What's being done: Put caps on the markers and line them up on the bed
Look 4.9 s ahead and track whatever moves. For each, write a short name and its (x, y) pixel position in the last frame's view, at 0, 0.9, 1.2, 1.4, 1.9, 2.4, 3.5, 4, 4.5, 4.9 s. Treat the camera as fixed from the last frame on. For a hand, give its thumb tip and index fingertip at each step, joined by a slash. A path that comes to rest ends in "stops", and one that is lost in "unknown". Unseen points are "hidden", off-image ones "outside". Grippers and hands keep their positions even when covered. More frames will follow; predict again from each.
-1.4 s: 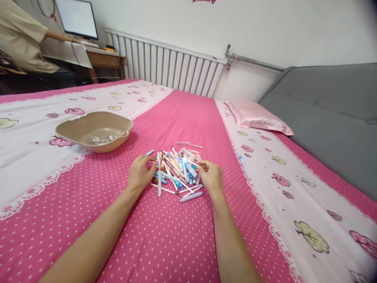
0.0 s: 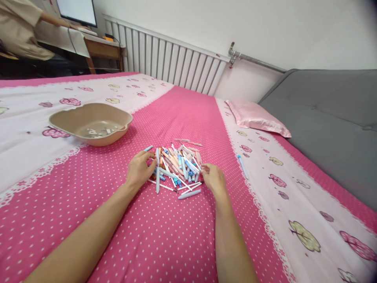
pale blue marker barrel: (184, 167) (184, 167) (184, 167) (184, 167) (185, 164) (162, 159) (162, 163) (162, 163) stops
thin white ink refill: hidden hidden hidden hidden hidden (202, 165) (203, 162) (194, 159) (184, 162) (184, 163)
left hand: (156, 159)/(156, 159) (156, 159)/(156, 160) (156, 160)/(156, 160) (156, 160)/(156, 160) (158, 158)/(159, 160) (166, 162)/(167, 165) (167, 163)/(162, 168) (167, 164)/(168, 162) (168, 164)/(169, 162) (169, 166)/(169, 164)
right hand: (203, 170)/(201, 165) (197, 166)/(191, 161) (196, 167)/(192, 162) (187, 169)/(185, 162) (187, 168)/(189, 157) (166, 171)/(164, 166) (210, 164)/(205, 161) (206, 157)/(201, 157) (199, 159)/(193, 160) (197, 160)/(192, 160)

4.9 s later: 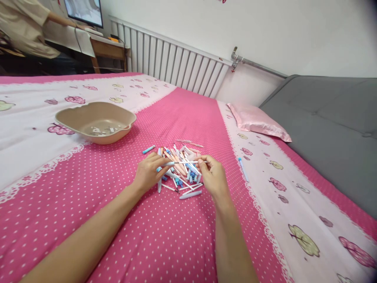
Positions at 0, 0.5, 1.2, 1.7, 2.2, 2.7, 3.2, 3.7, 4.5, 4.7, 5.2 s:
pale blue marker barrel: (167, 165) (166, 168) (166, 171) (165, 165) (165, 162) (166, 162) (167, 162) (168, 165) (171, 171) stops
thin white ink refill: (187, 163) (183, 165) (176, 167) (171, 159) (171, 157) (170, 155) (171, 155) (172, 158) (180, 164) (179, 165) hidden
blue marker cap tube: hidden hidden hidden hidden hidden hidden (197, 170) (205, 163) (195, 157) (193, 158) (187, 160)
left hand: (171, 166)/(171, 164) (173, 168)/(173, 165) (172, 169)/(175, 167) (170, 165)/(168, 165) (170, 164)/(165, 170) (169, 163)/(164, 171) (169, 164)/(164, 171) (171, 166)/(166, 173) (175, 173)/(167, 178) stops
right hand: (199, 160)/(194, 161) (197, 161)/(190, 161) (172, 168)/(172, 153) (206, 167)/(202, 159) (208, 172)/(202, 170) (200, 175)/(198, 174) (196, 177)/(198, 175) (199, 164)/(202, 166) (186, 160)/(188, 156) (184, 162)/(186, 157) (180, 165)/(180, 159)

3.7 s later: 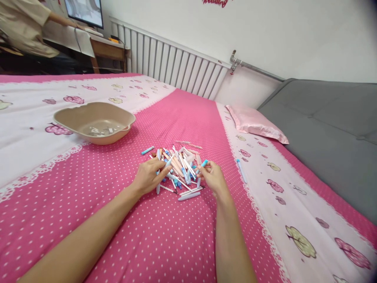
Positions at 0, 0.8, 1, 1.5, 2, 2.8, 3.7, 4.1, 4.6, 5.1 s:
pale blue marker barrel: (167, 166) (170, 172) (170, 172) (171, 172) (171, 172) (173, 172) (170, 178) stops
thin white ink refill: (171, 160) (179, 165) (178, 166) hidden hidden hidden hidden hidden hidden hidden
blue marker cap tube: (204, 164) (194, 158) (192, 159) (186, 161) (185, 161) stops
left hand: (170, 167)/(165, 174) (174, 174)/(166, 179) (174, 174)/(167, 179) (175, 175)/(167, 179) (175, 175)/(167, 179) (178, 174)/(173, 185) (179, 176)/(173, 187) (177, 174)/(173, 185) (177, 174)/(170, 186) (178, 174)/(170, 186)
right hand: (197, 165)/(201, 167) (185, 162)/(187, 157) (183, 163)/(185, 158) (179, 166)/(179, 161) (177, 168)/(178, 160) (177, 166)/(178, 159) (175, 166)/(179, 161) (177, 167)/(179, 157) (177, 167)/(181, 154) (176, 167)/(180, 158)

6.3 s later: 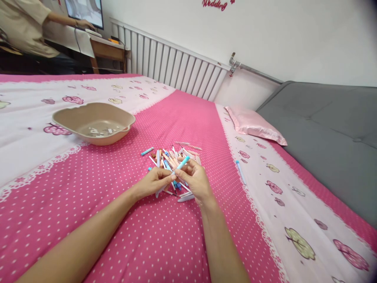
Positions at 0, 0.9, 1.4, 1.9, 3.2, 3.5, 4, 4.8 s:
pale blue marker barrel: (168, 179) (168, 182) (168, 183) (168, 183) (171, 182) (171, 186) stops
blue marker cap tube: (184, 162) (184, 160) (185, 161) (184, 162) (178, 167) (178, 177) (181, 175) (182, 175)
small turquoise marker topper: hidden (178, 186) (178, 186) (178, 186) (176, 187) (194, 168) (193, 164) (192, 164)
left hand: (178, 177)/(172, 189) (175, 173)/(176, 182) (176, 178)/(170, 182) (177, 181)/(169, 181) (174, 184)/(172, 183) (174, 190)/(174, 186) stops
right hand: (175, 170)/(178, 160) (177, 167)/(179, 159) (175, 169)/(178, 161) (173, 170)/(176, 161) (178, 187)/(173, 184) (177, 184)/(175, 182) (191, 168)/(198, 161) (189, 170)/(195, 163)

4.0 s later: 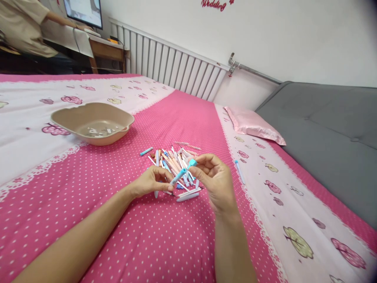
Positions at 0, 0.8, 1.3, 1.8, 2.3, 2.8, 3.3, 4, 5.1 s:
pale blue marker barrel: (171, 184) (172, 184) (173, 184) (173, 184) (173, 183) (172, 183) (166, 172) (163, 168) (226, 162)
blue marker cap tube: (180, 175) (181, 175) (184, 172) (184, 172) (183, 172) (182, 172) (168, 151) (159, 147) (230, 150)
small turquoise marker topper: (192, 164) (191, 164) (192, 163) (193, 163) (192, 164) (190, 164) (168, 140) (157, 136) (232, 144)
left hand: (175, 190)/(174, 188) (175, 190)/(173, 188) (175, 190)/(173, 189) (175, 189)/(173, 189) (175, 188)/(173, 188) (175, 188)/(173, 188) (171, 172)/(167, 170) (170, 168)/(163, 165) (174, 170)/(171, 166)
right hand: (190, 168)/(197, 161) (188, 170)/(194, 163) (189, 169)/(194, 162) (191, 168)/(194, 162) (192, 166)/(194, 162) (189, 166)/(192, 163) (172, 179)/(178, 172) (163, 180)/(164, 178) (224, 169)/(223, 168)

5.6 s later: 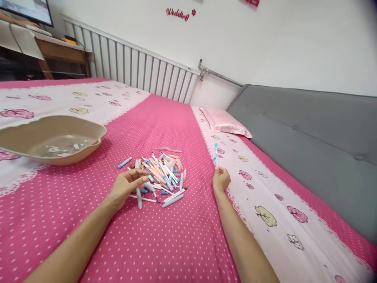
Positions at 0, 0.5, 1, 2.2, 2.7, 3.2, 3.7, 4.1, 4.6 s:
pale blue marker barrel: (217, 161) (218, 166) (217, 168) (217, 168) (220, 170) stops
blue marker cap tube: (216, 151) (216, 157) (215, 161) (215, 161) (216, 163) stops
small turquoise marker topper: (216, 145) (215, 152) (214, 157) (214, 157) (214, 159) stops
left hand: (150, 177)/(149, 175) (152, 179)/(150, 176) (151, 179)/(150, 176) (152, 179)/(150, 177) (134, 173)/(132, 173) (96, 217)/(94, 212) (88, 263)/(80, 234) (87, 267)/(79, 236) (88, 268)/(79, 237)
right hand: (217, 168)/(217, 168) (219, 172)/(219, 172) (219, 173)/(218, 173) (221, 173)/(222, 172) (221, 174)/(223, 172) (212, 195)/(213, 192) (209, 204)/(207, 204) stops

